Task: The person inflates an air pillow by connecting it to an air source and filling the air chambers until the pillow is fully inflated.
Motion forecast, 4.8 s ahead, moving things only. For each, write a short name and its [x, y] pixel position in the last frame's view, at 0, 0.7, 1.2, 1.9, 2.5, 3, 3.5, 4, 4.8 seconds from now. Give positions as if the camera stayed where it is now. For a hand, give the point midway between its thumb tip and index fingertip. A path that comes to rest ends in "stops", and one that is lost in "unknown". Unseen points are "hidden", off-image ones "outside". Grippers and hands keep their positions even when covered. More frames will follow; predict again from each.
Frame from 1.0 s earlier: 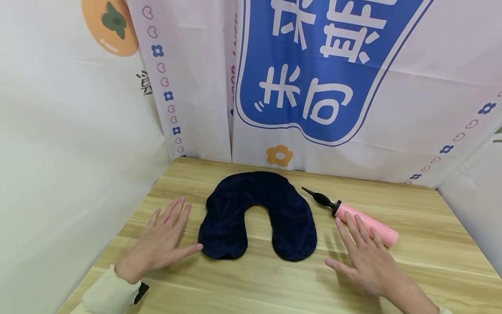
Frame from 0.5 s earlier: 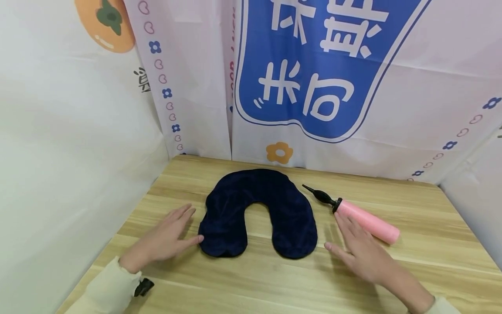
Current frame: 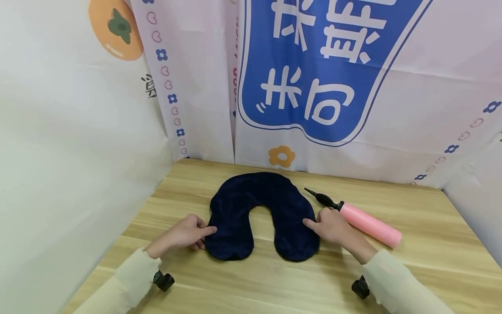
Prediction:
navy U-shaped inflatable neck pillow: [261, 192] [260, 193] [262, 194] [284, 207] [285, 218] [279, 247] [272, 250] [260, 223] [261, 221]
left hand: [204, 234] [198, 215] [195, 227] [207, 202] [219, 246] [202, 228] [198, 224] [196, 192] [238, 250]
right hand: [305, 226] [298, 244] [300, 234] [292, 250] [302, 226] [296, 259] [296, 208] [294, 205] [262, 258]

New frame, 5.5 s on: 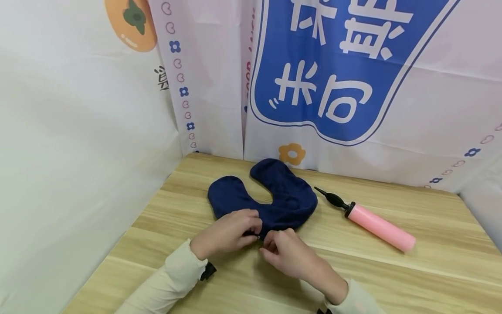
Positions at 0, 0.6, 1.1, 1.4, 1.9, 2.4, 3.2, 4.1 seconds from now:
navy U-shaped inflatable neck pillow: [270, 216] [274, 213] [274, 213] [274, 213] [270, 213] [267, 212] [262, 212] [254, 217]
left hand: [250, 237] [256, 230] [256, 231] [255, 232] [255, 231] [251, 227] [250, 221] [258, 230]
right hand: [255, 250] [257, 236] [262, 239] [266, 241] [270, 235] [281, 229] [285, 223] [292, 223]

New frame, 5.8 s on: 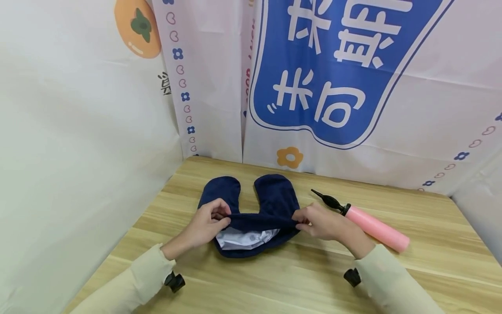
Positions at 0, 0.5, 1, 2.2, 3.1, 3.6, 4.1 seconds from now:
navy U-shaped inflatable neck pillow: [250, 224] [252, 224] [252, 223] [258, 225] [263, 222] [262, 206] [263, 207]
pink hand pump with black nozzle: [368, 223] [368, 223] [368, 223] [368, 223] [368, 222] [367, 222] [363, 213]
left hand: [224, 217] [245, 240] [250, 240] [262, 238] [266, 230] [267, 206] [271, 205]
right hand: [290, 226] [279, 222] [259, 237] [279, 237] [368, 223] [367, 227] [364, 217]

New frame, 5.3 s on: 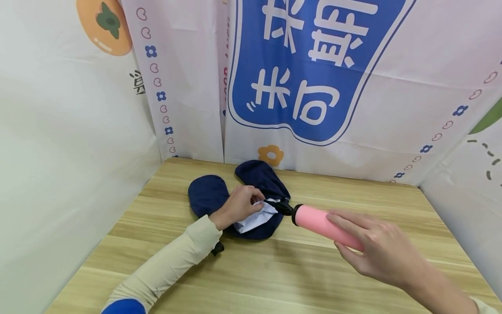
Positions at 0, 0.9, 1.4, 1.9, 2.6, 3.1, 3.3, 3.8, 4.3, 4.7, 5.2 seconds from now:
navy U-shaped inflatable neck pillow: [246, 205] [247, 205] [248, 206] [247, 207] [247, 206] [245, 207] [245, 207] [243, 209] [242, 209] [235, 204] [228, 199]
pink hand pump with black nozzle: [322, 223] [323, 230] [316, 234] [318, 233] [309, 231] [310, 235] [309, 234] [313, 237] [304, 237] [289, 228] [281, 225]
left hand: [257, 203] [257, 202] [255, 203] [254, 203] [251, 201] [249, 204] [247, 204] [245, 205] [243, 205] [235, 198] [245, 218]
right hand: [324, 229] [323, 234] [320, 240] [321, 239] [313, 240] [315, 243] [314, 243] [316, 245] [308, 246] [294, 236] [285, 232]

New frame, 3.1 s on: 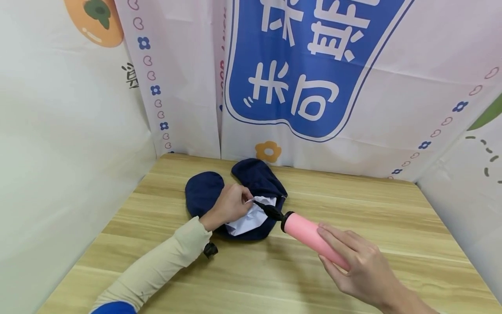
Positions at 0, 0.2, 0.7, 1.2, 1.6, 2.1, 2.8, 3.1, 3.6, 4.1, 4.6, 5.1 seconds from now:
navy U-shaped inflatable neck pillow: [242, 205] [242, 205] [240, 206] [239, 206] [232, 201] [225, 197] [226, 197] [224, 193] [223, 193] [221, 193] stops
pink hand pump with black nozzle: [309, 234] [308, 233] [312, 236] [302, 236] [288, 226] [279, 224] [273, 240] [279, 238] [294, 245] [268, 226] [297, 251] [270, 230]
left hand: [246, 202] [244, 202] [242, 203] [240, 202] [232, 196] [243, 216] [248, 204] [244, 196] [247, 197] [246, 196] [243, 194] [248, 198]
right hand: [313, 241] [313, 242] [314, 244] [307, 245] [292, 234] [283, 230] [273, 250] [281, 250] [297, 253] [267, 235] [296, 258] [272, 241]

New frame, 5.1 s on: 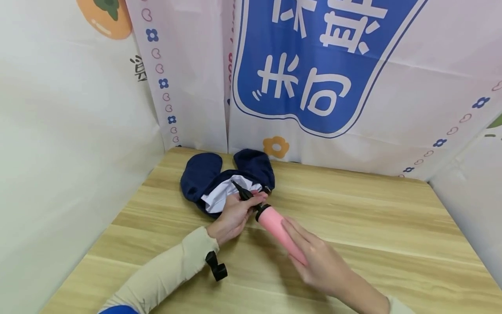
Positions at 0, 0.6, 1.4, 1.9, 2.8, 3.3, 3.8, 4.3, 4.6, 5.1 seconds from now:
pink hand pump with black nozzle: [277, 227] [285, 239] [293, 242] [302, 248] [315, 254] [282, 241] [320, 253] [289, 235] [319, 248] [291, 238]
left hand: [255, 195] [257, 201] [253, 197] [253, 197] [250, 194] [260, 207] [252, 198] [254, 197] [253, 196] [254, 200]
right hand: [279, 238] [286, 247] [296, 249] [305, 257] [318, 260] [284, 249] [319, 259] [289, 244] [316, 253] [292, 246]

